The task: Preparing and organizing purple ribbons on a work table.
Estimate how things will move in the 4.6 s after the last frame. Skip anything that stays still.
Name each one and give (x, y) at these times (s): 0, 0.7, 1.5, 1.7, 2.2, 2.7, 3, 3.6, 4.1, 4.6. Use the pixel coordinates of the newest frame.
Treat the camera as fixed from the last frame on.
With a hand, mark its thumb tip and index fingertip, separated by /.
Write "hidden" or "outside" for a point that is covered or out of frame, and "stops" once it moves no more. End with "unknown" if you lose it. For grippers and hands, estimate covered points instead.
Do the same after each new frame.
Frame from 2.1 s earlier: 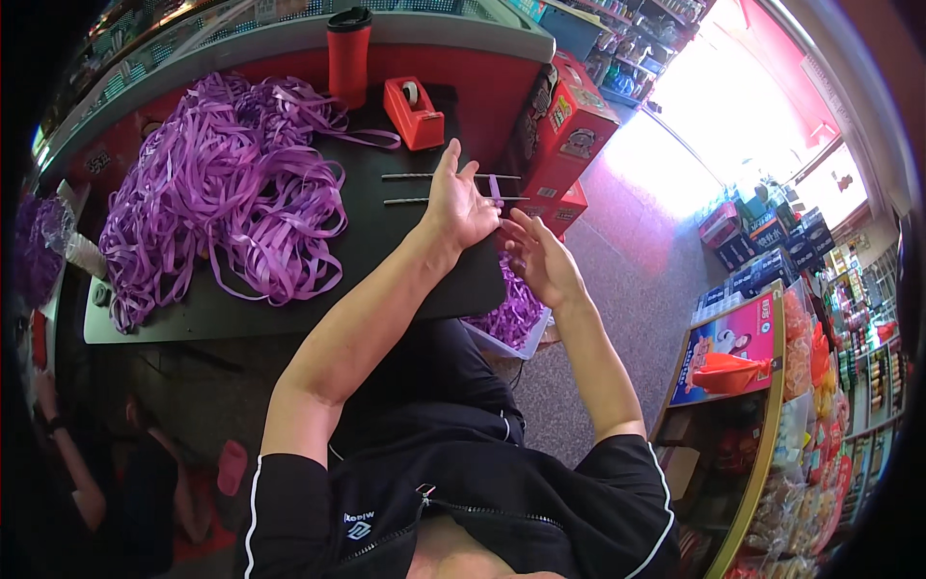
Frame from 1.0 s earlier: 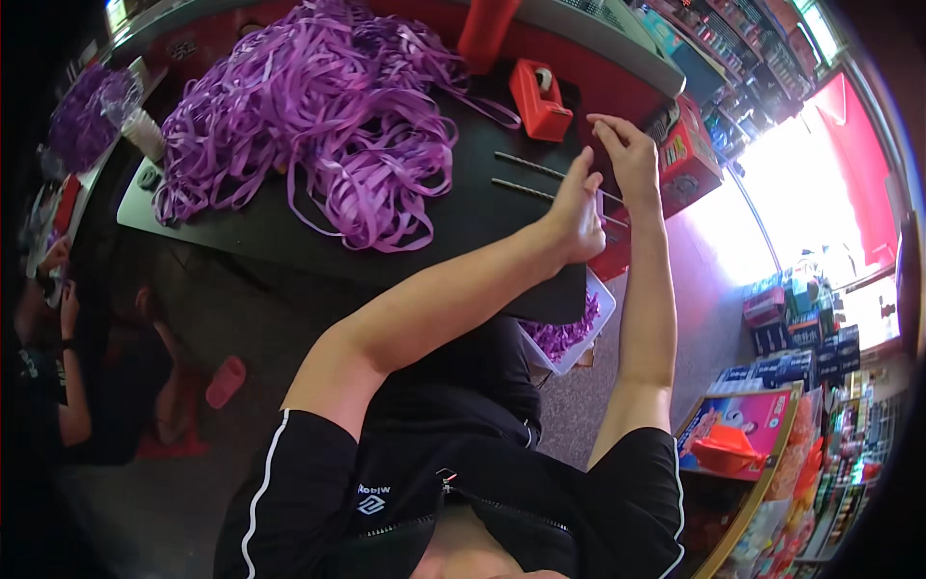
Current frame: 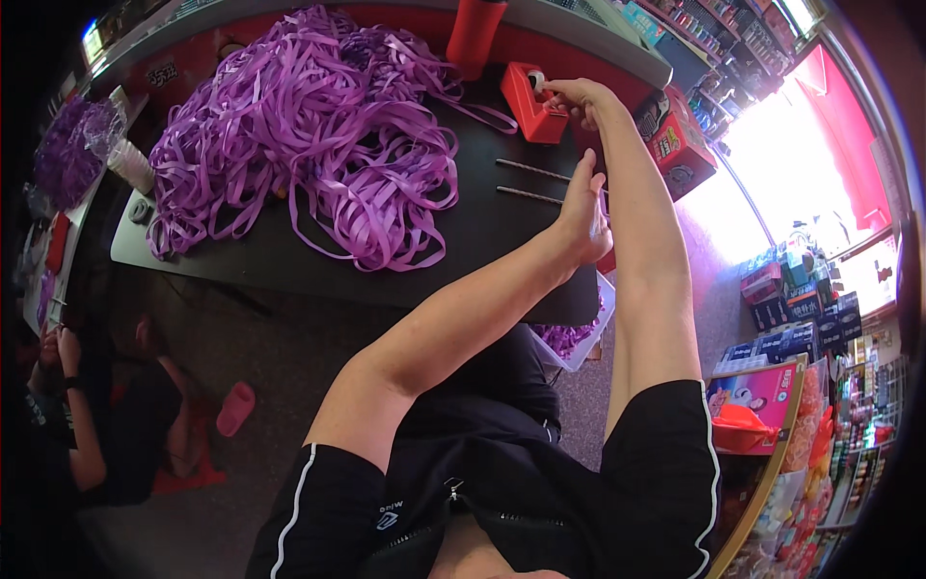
piece of clear tape: hidden (555, 105) (546, 110) (551, 111) (620, 158) (621, 185) (624, 190) (628, 202) (643, 202) (637, 196)
left hand: (584, 152)/(619, 170) (581, 147)/(598, 176) (581, 143)/(615, 167) (582, 144)/(619, 164) (590, 155)/(611, 171) (614, 176)/(616, 182) (624, 182)/(608, 190) (626, 190)/(619, 188) stops
right hand: (537, 91)/(549, 101) (566, 94)/(570, 103) (555, 113)/(553, 121) (553, 116)/(551, 124) (637, 146)/(622, 160) (653, 171)/(628, 184) (656, 177)/(627, 194) (654, 188)/(625, 200) (655, 219)/(645, 207) (635, 227)/(648, 200)

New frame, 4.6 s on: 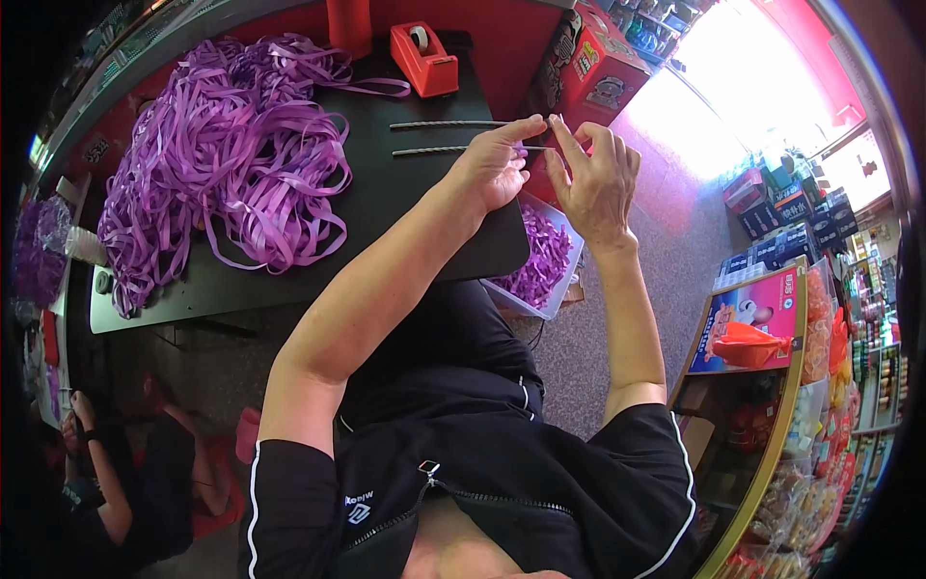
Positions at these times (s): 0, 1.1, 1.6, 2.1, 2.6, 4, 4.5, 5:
folded purple ribbon: (521, 149) (514, 128) (520, 151) (514, 128) (513, 129) (518, 147) (519, 124) (521, 125)
piece of clear tape: (551, 119) (543, 126) (554, 120) (565, 132) (560, 134) (580, 137) (555, 127) (558, 130)
left hand: (538, 114)/(540, 125) (536, 120)/(543, 124) (534, 114)/(550, 118) (553, 124)/(565, 131) (552, 130)/(563, 132) (529, 126)/(534, 119) (547, 121)/(545, 132) (556, 122)/(558, 131)
right hand: (555, 152)/(561, 119) (547, 151)/(550, 129) (617, 138)/(547, 124) (617, 132)/(560, 133) (618, 127)/(556, 136) (600, 135)/(580, 140) (569, 122)/(554, 133) (576, 120)/(559, 138)

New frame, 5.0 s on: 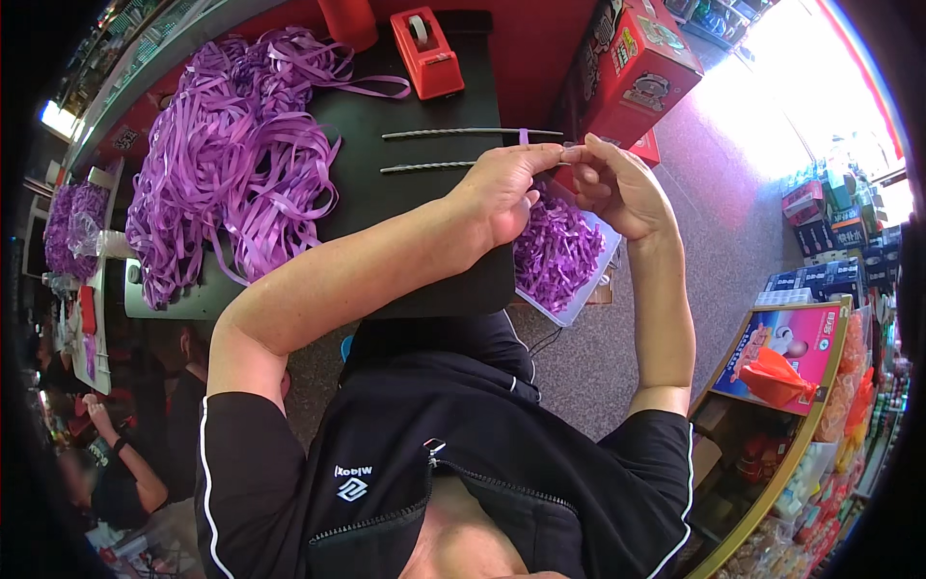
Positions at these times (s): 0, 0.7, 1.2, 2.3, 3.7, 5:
piece of clear tape: (569, 148) (589, 154) (575, 153) (574, 147) (524, 145) (532, 147)
left hand: (564, 141)/(572, 146) (553, 149)/(557, 146) (567, 148)/(570, 143) (563, 143)/(558, 143) (500, 146)/(516, 138) (493, 147)/(517, 138)
right hand: (593, 135)/(570, 157) (586, 177)/(591, 158) (581, 168)/(578, 160) (588, 160)/(580, 159) (529, 149)/(546, 146) (598, 111)/(595, 112)

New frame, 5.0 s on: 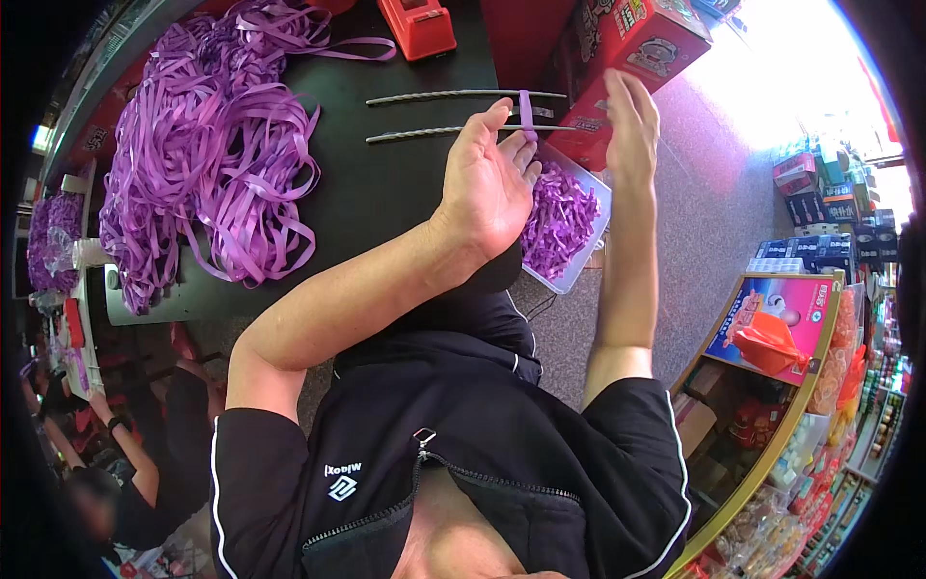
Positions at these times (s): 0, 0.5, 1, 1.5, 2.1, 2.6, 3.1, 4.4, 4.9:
piece of clear tape: (538, 111) (520, 113) (510, 118) (528, 117) (530, 117) (529, 118) (535, 114) (520, 117) hidden
right hand: (605, 75)/(601, 76) (537, 123)/(518, 111) (510, 111)/(498, 104) (528, 116)/(514, 114) (536, 109)/(539, 121) (540, 107)/(528, 119) (561, 106)/(555, 120) (502, 119)/(494, 125) (521, 118)/(548, 115)

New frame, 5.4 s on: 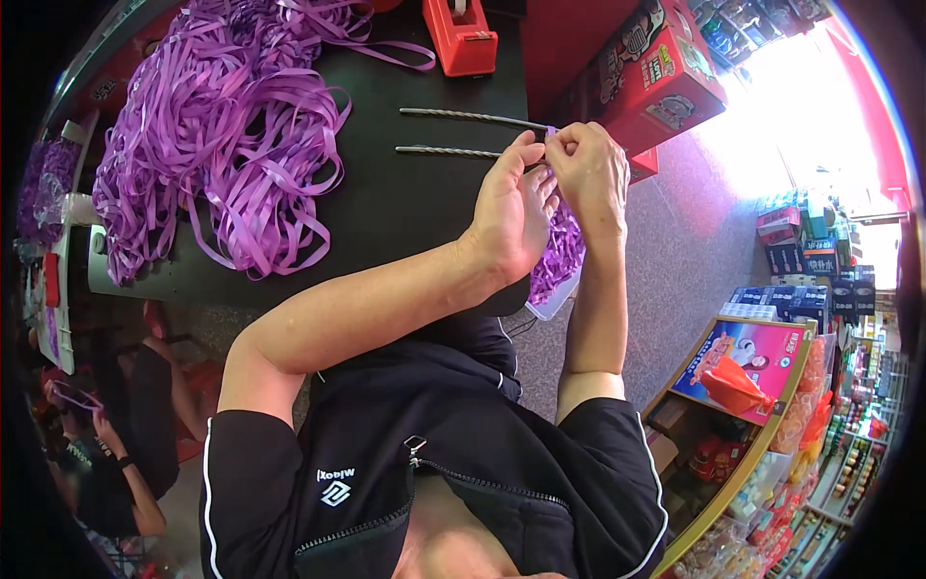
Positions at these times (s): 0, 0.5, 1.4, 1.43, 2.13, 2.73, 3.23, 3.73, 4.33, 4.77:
folded purple ribbon: (551, 142) (551, 147) (550, 147) (550, 148) (543, 152) (616, 180) hidden hidden hidden hidden
right hand: (554, 140)/(562, 146) (555, 143)/(573, 150) (561, 144)/(556, 156) (558, 145)/(554, 158) (540, 125)/(536, 125) (617, 175)/(610, 177) (569, 259)/(563, 254) (649, 188)/(645, 175) (216, 180)/(225, 164) (216, 162)/(215, 159)

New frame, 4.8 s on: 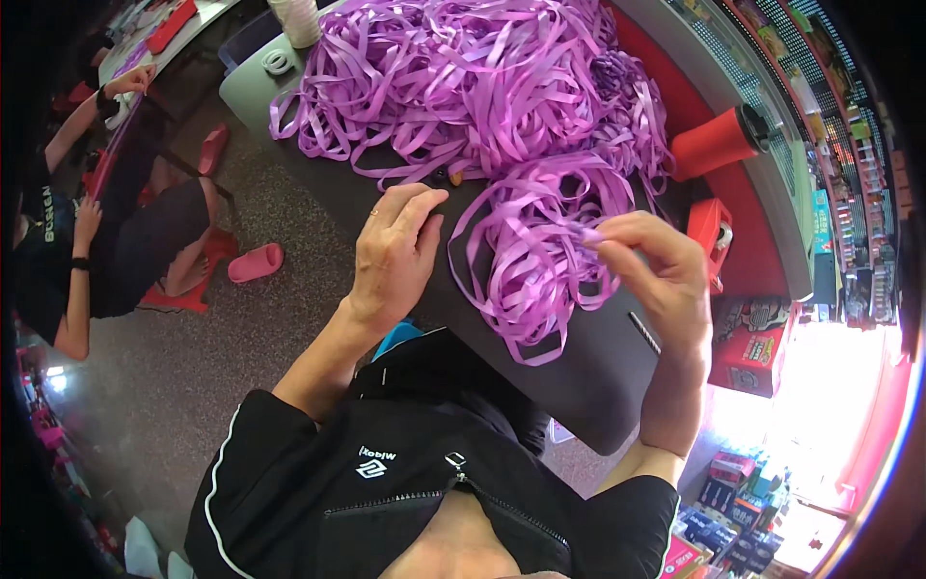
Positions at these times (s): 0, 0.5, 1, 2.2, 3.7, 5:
purple ribbon loop: (579, 234) (716, 333) (710, 411) (697, 347) (676, 353) (656, 343)
left hand: (436, 219)/(442, 193) (436, 213)/(444, 187) (659, 350)/(676, 345) (712, 349)/(706, 349) (694, 348)/(693, 340) (688, 353)/(685, 344)
right hand: (602, 249)/(597, 238) (850, 336)/(846, 336) (765, 415)/(756, 410) (692, 374)/(687, 367) (676, 352)/(674, 343) (618, 350)/(621, 346)

